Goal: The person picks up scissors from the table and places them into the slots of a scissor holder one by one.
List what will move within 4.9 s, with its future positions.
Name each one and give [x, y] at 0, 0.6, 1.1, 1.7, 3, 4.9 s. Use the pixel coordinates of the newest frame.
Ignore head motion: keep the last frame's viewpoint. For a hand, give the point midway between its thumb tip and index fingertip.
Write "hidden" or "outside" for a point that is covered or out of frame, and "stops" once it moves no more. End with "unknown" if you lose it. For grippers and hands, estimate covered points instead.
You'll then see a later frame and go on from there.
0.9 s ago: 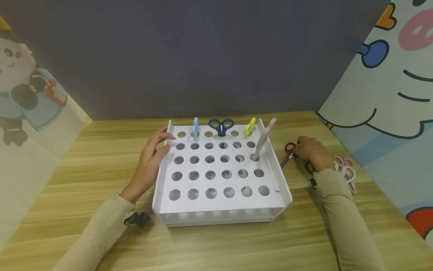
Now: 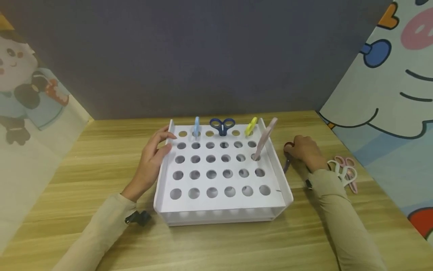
red-handled scissors: [289, 157] [289, 152] [292, 143] [294, 126] [312, 107] [325, 115]
right hand: [294, 149] [291, 144] [291, 133] [296, 116] [320, 94] [347, 117]

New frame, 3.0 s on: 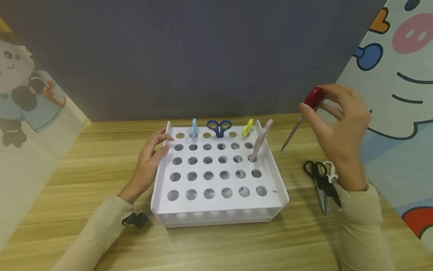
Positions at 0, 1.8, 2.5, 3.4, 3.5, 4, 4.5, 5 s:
red-handled scissors: [306, 109] [318, 116] [229, 130] [223, 152] [222, 154] [226, 154] stops
right hand: [314, 96] [338, 119] [231, 126] [223, 154] [228, 152] [236, 165] [275, 160] [283, 145]

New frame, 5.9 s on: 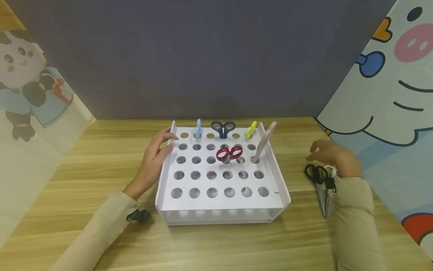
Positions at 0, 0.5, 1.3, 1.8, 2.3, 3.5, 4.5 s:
small pink scissors: [341, 173] [341, 173] hidden hidden hidden hidden [300, 138]
white-handled scissors: [330, 184] [330, 184] [325, 182] [321, 180] [326, 184] stops
right hand: [313, 155] [330, 164] unknown

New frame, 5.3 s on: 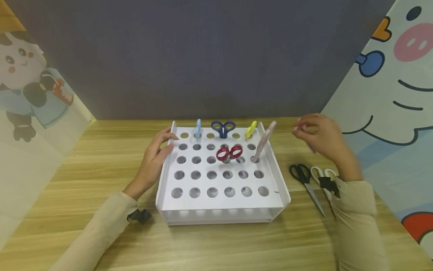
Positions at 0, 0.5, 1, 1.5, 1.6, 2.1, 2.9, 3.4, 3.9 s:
small pink scissors: [305, 131] [307, 125] [307, 115] [311, 109] [308, 109] [267, 117] [196, 138] [192, 144] hidden
right hand: [297, 130] [303, 125] [307, 118] [310, 108] [309, 108] [270, 119] [189, 134] [183, 139] [188, 156]

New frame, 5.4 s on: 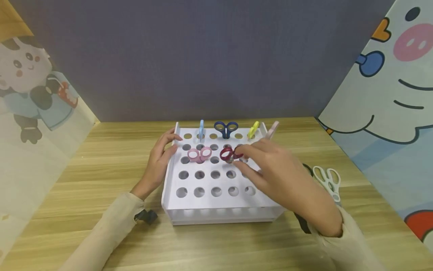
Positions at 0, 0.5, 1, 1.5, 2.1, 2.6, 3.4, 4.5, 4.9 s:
black-handled scissors: [308, 170] [308, 170] [308, 170] [308, 170] [306, 174] [308, 172] [308, 169] [304, 163] [304, 156]
right hand: [237, 162] [285, 161] [296, 153] [304, 161] [300, 171] [300, 168] [302, 161] [304, 154] [306, 148]

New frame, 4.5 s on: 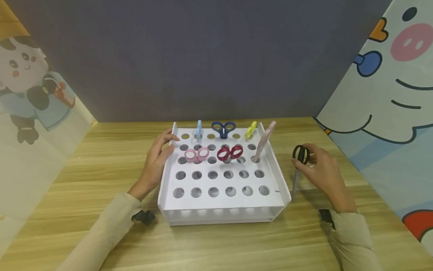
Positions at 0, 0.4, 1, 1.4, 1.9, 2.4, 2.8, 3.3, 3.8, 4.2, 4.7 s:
black-handled scissors: [300, 163] [300, 157] [302, 149] [319, 143] [324, 147] [280, 167] [268, 180] stops
right hand: [301, 154] [303, 148] [309, 140] [331, 130] [339, 137] [289, 159] [268, 183] [271, 183] [273, 182] [297, 167] [309, 147]

